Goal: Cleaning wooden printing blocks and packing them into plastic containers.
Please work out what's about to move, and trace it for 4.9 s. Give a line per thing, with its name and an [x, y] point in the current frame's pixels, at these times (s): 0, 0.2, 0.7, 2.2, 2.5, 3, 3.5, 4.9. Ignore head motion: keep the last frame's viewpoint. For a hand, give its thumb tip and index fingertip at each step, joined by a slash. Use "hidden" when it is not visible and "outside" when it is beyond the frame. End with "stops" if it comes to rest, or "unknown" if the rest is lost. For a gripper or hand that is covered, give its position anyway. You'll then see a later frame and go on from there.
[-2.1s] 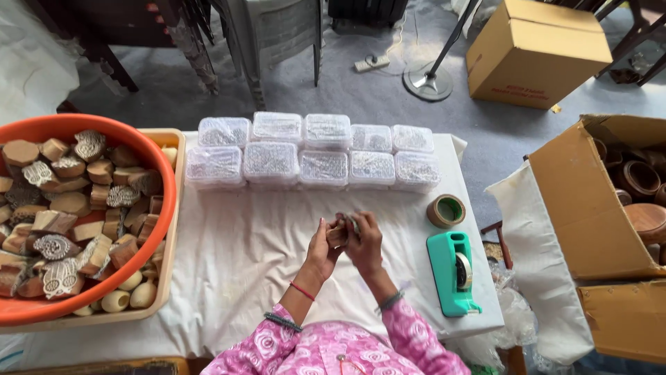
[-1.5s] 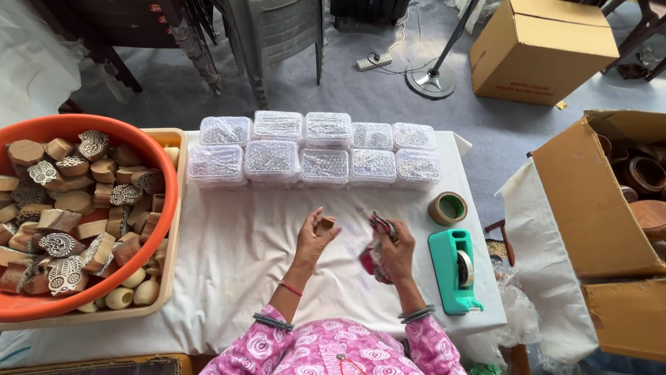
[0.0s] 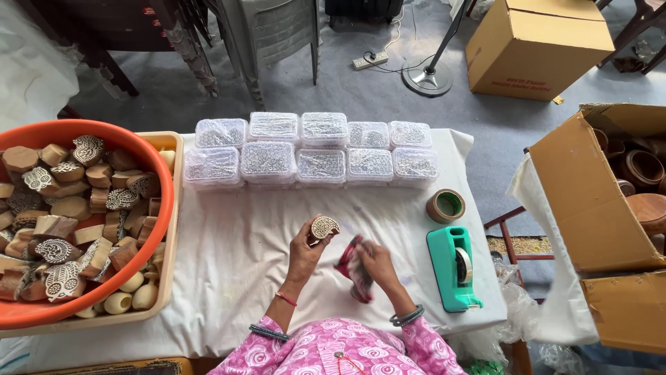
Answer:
small paisley wooden printing block: [324, 228] [326, 230] [385, 226] stops
long oval carved wooden printing block: hidden hidden hidden outside outside outside hidden [307, 234]
red and green cleaning cloth: [355, 269] [354, 271] [355, 272] [356, 257] [356, 257] [344, 259] [335, 257] [314, 240]
left hand: [331, 237]/[321, 214] [333, 240]/[321, 216] [318, 256]/[307, 237] [79, 218]/[56, 214] [20, 193]/outside [8, 195]/outside [61, 266]/[44, 231] [320, 252]/[300, 221]
right hand: [357, 247]/[357, 251] [350, 244]/[360, 227] [378, 236]/[382, 214] [364, 267]/[368, 246] [360, 265]/[368, 246] [356, 275]/[359, 252] [337, 278]/[339, 253] [322, 256]/[323, 234]

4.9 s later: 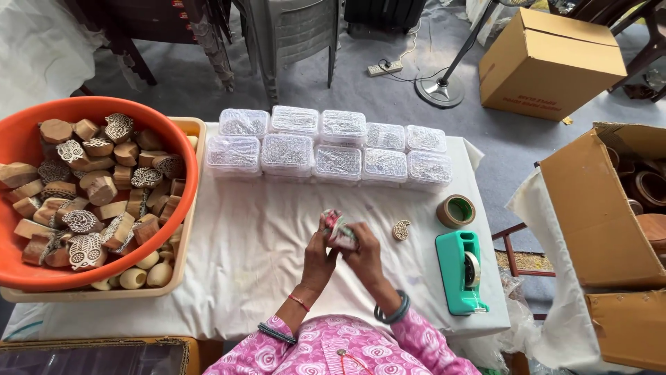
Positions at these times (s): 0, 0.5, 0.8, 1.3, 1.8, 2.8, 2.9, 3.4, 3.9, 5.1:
long oval carved wooden printing block: [327, 225] [337, 223] [341, 209] [330, 211] [334, 223] [341, 222] [336, 219] [342, 227] [326, 218] [331, 214]
red and green cleaning cloth: [338, 230] [358, 217] [336, 231] [336, 244] [350, 211] [373, 217] [379, 224] [357, 221] [359, 226] [329, 229]
left hand: [337, 244]/[321, 212] [332, 224]/[332, 213] [323, 223]/[328, 213] [326, 221]/[324, 210] [340, 229]/[323, 205] [338, 234]/[328, 211] [335, 230]/[328, 213] [341, 226]/[344, 225] [314, 214]/[323, 209] [322, 215]/[333, 211]
right hand: [342, 248]/[344, 226] [358, 229]/[367, 213] [337, 251]/[343, 230] [342, 258]/[340, 237] [355, 223]/[359, 206] [377, 227]/[377, 212] [381, 226]/[380, 212] [354, 217]/[352, 208] [357, 236]/[357, 217] [348, 245]/[337, 225]

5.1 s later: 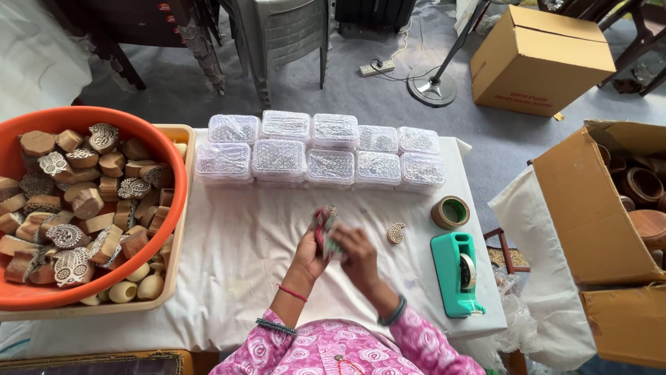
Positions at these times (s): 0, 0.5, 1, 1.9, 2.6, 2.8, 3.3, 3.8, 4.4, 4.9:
long oval carved wooden printing block: [328, 220] [328, 227] [315, 224] [318, 228] [325, 222] [336, 222] [343, 226] [334, 219] [350, 231] [343, 228]
red and green cleaning cloth: [326, 235] [362, 217] [342, 259] [332, 265] [351, 264] [374, 220] [361, 236] [353, 229] [381, 235] [380, 226]
left hand: [319, 220]/[330, 217] [318, 210]/[335, 218] [300, 210]/[320, 218] [308, 216]/[324, 210] [314, 204]/[327, 208] [324, 202]/[336, 207] [332, 213]/[341, 207] [330, 210]/[332, 206] [357, 243]/[338, 199] [356, 240]/[346, 210]
right hand: [345, 251]/[334, 232] [364, 213]/[364, 203] [350, 270]/[346, 249] [347, 279]/[336, 256] [362, 266]/[355, 248] [377, 232]/[376, 213] [368, 262]/[362, 237] [365, 251]/[364, 226] [389, 242]/[388, 224] [383, 223]/[378, 210]

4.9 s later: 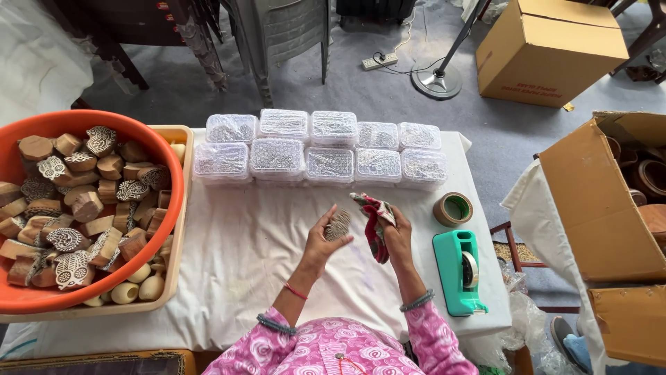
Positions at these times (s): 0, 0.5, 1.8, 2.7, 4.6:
long oval carved wooden printing block: [337, 225] [322, 226] [364, 246] [365, 228] [383, 215]
red and green cleaning cloth: [375, 222] [343, 261] [377, 286] [377, 286] [362, 268]
left hand: [350, 237]/[339, 207] [320, 219]/[323, 212] [351, 246]/[349, 233] [249, 296]/[257, 291] [196, 303]/[200, 295]
right hand: [377, 219]/[371, 206] [361, 273]/[348, 253] [354, 260]/[362, 229] [371, 240]/[381, 220] [372, 271]/[369, 259]

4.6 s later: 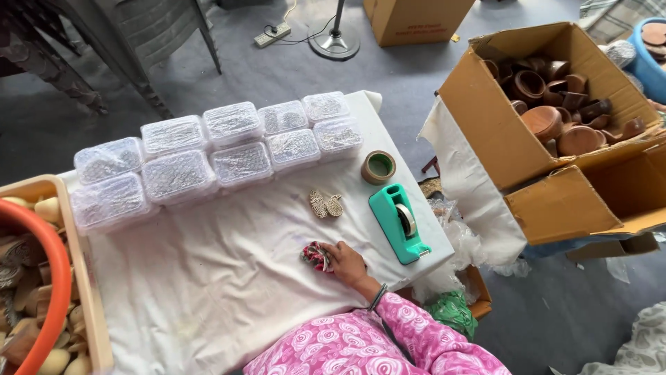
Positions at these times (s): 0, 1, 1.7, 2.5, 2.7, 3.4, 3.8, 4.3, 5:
red and green cleaning cloth: [317, 257] [294, 249] [287, 214] [321, 227] [319, 262] [288, 208] [285, 206] [317, 238] [312, 233]
clear hinged plastic container: hidden [266, 235] [285, 235] [287, 238] [288, 234] [294, 245] [295, 244] [257, 226] [267, 231]
left hand: [149, 358]/[152, 347] [243, 225]/[244, 218] [295, 241]/[280, 224] [262, 230]/[265, 225] [264, 229]/[260, 219] [269, 232]/[290, 217] [274, 231]/[294, 223] [226, 233]/[242, 207] [242, 235]/[256, 216]
right hand: [329, 256]/[323, 245] [305, 267]/[303, 251] [295, 229]/[289, 222] [322, 219]/[320, 210] [300, 253]/[298, 230] [296, 231]/[284, 211] [292, 217]/[283, 200] [325, 227]/[322, 224] [324, 234]/[313, 217]

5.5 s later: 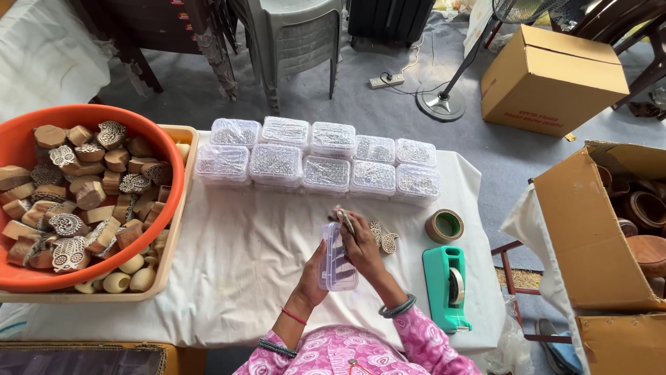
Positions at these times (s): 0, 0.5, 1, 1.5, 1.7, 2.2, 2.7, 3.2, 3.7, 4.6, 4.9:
red and green cleaning cloth: [342, 222] [352, 265] [356, 259] [385, 246] [374, 246] [357, 238] [352, 239] [333, 260] [350, 257] [349, 252] [324, 267]
clear hinged plastic container: [338, 258] [327, 248] [325, 246] [349, 251] [341, 273] [352, 270] [346, 271] [342, 264] [333, 273] [337, 272] [339, 261]
left hand: [321, 241]/[341, 237] [308, 241]/[331, 232] [317, 244]/[301, 221] [293, 262]/[312, 240] [316, 247]/[329, 241] [330, 248]/[338, 252] [328, 250]/[339, 252] [317, 249]/[329, 242] [307, 243]/[323, 250] [314, 243]/[327, 250] [312, 240]/[324, 243]
right hand: [343, 229]/[340, 213] [341, 261]/[345, 247] [335, 272]/[360, 241] [389, 236]/[386, 236] [372, 242]/[369, 233] [359, 243]/[361, 224] [348, 250]/[348, 228] [340, 272]/[325, 249] [355, 268]/[350, 249] [352, 256]/[346, 227] [323, 281]/[318, 253]

